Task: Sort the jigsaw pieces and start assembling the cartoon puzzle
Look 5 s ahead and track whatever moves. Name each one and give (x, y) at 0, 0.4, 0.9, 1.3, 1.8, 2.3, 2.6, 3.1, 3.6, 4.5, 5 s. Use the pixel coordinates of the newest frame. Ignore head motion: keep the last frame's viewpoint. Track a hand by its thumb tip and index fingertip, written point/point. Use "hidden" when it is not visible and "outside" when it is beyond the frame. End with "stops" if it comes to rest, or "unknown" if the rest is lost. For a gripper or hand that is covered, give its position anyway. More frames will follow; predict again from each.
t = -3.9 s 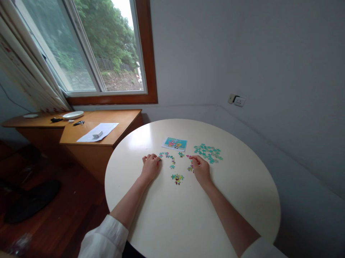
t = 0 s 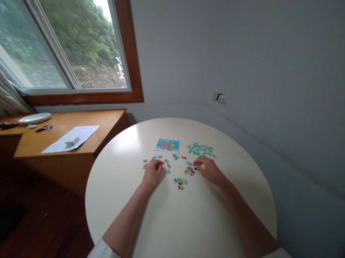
joined pink cartoon jigsaw pieces: (191, 169) (193, 168) (192, 168) (192, 167) (194, 165) stops
left hand: (159, 165)/(164, 165) (161, 166)/(165, 166) (170, 173)/(171, 170) (168, 171)/(169, 169) (166, 170)/(168, 169) (165, 169)/(169, 169) (182, 185)/(184, 178) (182, 184)/(182, 179) (171, 173)/(175, 177) (171, 173)/(175, 177) (176, 181)/(179, 180)
right hand: (198, 165)/(193, 166) (191, 166)/(188, 167) (186, 170)/(185, 167) (188, 168)/(186, 166) (190, 165)/(187, 162) (193, 165)/(187, 159) (193, 164)/(189, 159) (193, 165)/(189, 163) (194, 175)/(191, 173) (194, 176)/(192, 175) (190, 178)/(190, 178)

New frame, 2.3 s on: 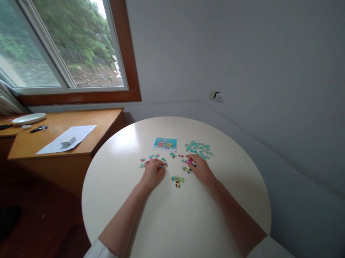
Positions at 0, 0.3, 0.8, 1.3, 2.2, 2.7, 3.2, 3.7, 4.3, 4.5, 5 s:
jigsaw piece with black cartoon shoe: (189, 171) (189, 171) (189, 171) (189, 171) (189, 172) (185, 173) (182, 178) (180, 185) (177, 186) stops
left hand: (163, 168)/(166, 167) (180, 182)/(181, 176) (179, 182)/(179, 177) (169, 172)/(173, 175) (168, 172)/(172, 175) (173, 179)/(177, 178) stops
right hand: (191, 163)/(185, 157) (191, 162)/(186, 157) (191, 163)/(186, 161) (192, 173)/(189, 171) (192, 173)/(190, 173) (187, 176)/(187, 176) (185, 181)/(181, 181) (182, 187)/(180, 188) (179, 190)/(181, 191) (179, 192)/(181, 192) (180, 190)/(178, 188)

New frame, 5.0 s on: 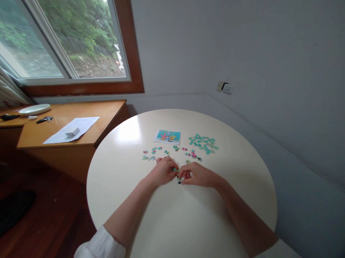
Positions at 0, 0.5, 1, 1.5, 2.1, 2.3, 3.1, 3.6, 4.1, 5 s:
left hand: (177, 172)/(179, 172) (180, 176)/(178, 172) (179, 176)/(179, 172) (179, 176)/(179, 172) (180, 177)/(179, 173) (176, 173)/(179, 172) (172, 167)/(176, 169) (168, 162)/(172, 164) (163, 156)/(167, 159) (161, 157)/(166, 158)
right hand: (182, 183)/(180, 181) (183, 171)/(182, 171) (183, 170)/(181, 171) (183, 170)/(182, 171) (184, 169)/(182, 171) (184, 169)/(182, 171) (184, 169)/(182, 172) (180, 176)/(182, 176) (180, 178)/(180, 177) (185, 156)/(180, 153)

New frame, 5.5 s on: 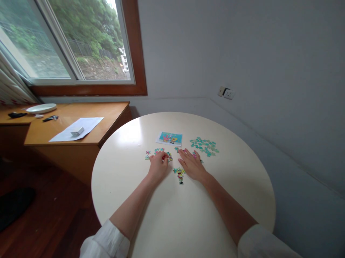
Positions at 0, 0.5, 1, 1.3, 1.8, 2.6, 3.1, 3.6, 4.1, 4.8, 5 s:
teal and yellow jigsaw piece: (178, 150) (180, 159) (180, 159) (180, 159) (181, 160) (181, 161) (178, 163) (177, 162) (178, 163) (176, 168) (176, 168)
left hand: (165, 158)/(169, 159) (164, 158)/(168, 159) (164, 158)/(168, 159) (164, 158)/(168, 159) (164, 158)/(169, 159) (164, 158)/(169, 160) (172, 160)/(173, 162) (174, 163)/(176, 164) (175, 167)/(177, 165) (174, 175)/(174, 175) (174, 176)/(174, 176)
right hand: (180, 159)/(177, 151) (183, 158)/(179, 155) (184, 159)/(181, 159) (184, 160)/(182, 159) (184, 160)/(181, 159) (183, 161)/(182, 161) (180, 162)/(179, 164) (179, 161)/(177, 162) (178, 162)/(177, 161) (176, 168)/(174, 168) (177, 170)/(173, 169)

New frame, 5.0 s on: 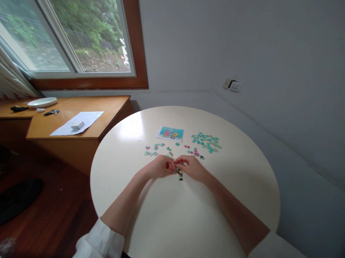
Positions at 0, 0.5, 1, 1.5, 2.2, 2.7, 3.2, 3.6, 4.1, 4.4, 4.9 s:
right hand: (176, 166)/(173, 165) (177, 167)/(173, 167) (176, 168)/(173, 168) (176, 168)/(174, 167) (177, 166)/(175, 166) (180, 167)/(176, 167) (179, 168)/(175, 166) (177, 168)/(176, 167) (177, 168)/(176, 167) (177, 168)/(176, 167) (179, 161)/(181, 160)

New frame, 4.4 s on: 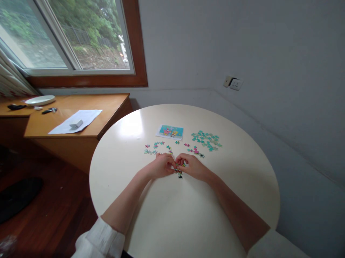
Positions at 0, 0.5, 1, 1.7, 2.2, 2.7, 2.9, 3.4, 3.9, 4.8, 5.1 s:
teal jigsaw piece: (177, 142) (177, 142) (177, 142) (177, 142) (177, 142) (177, 142) (177, 143) (178, 145) (178, 147) (186, 150) (182, 153)
left hand: (174, 171)/(176, 171) (172, 165)/(174, 166) (171, 165)/(174, 166) (173, 168)/(174, 170) (167, 152)/(166, 155) (162, 148)/(161, 151) (162, 148)/(160, 151) (159, 148)/(158, 150) unknown
right hand: (177, 167)/(176, 165) (179, 159)/(181, 159) (180, 159)/(181, 158) (183, 155)/(185, 155) (187, 152)/(182, 151) (182, 149)/(177, 145) (179, 146)/(176, 143) (178, 146)/(178, 144) (179, 148)/(180, 145) (186, 150)/(187, 149) (184, 153)/(182, 152)

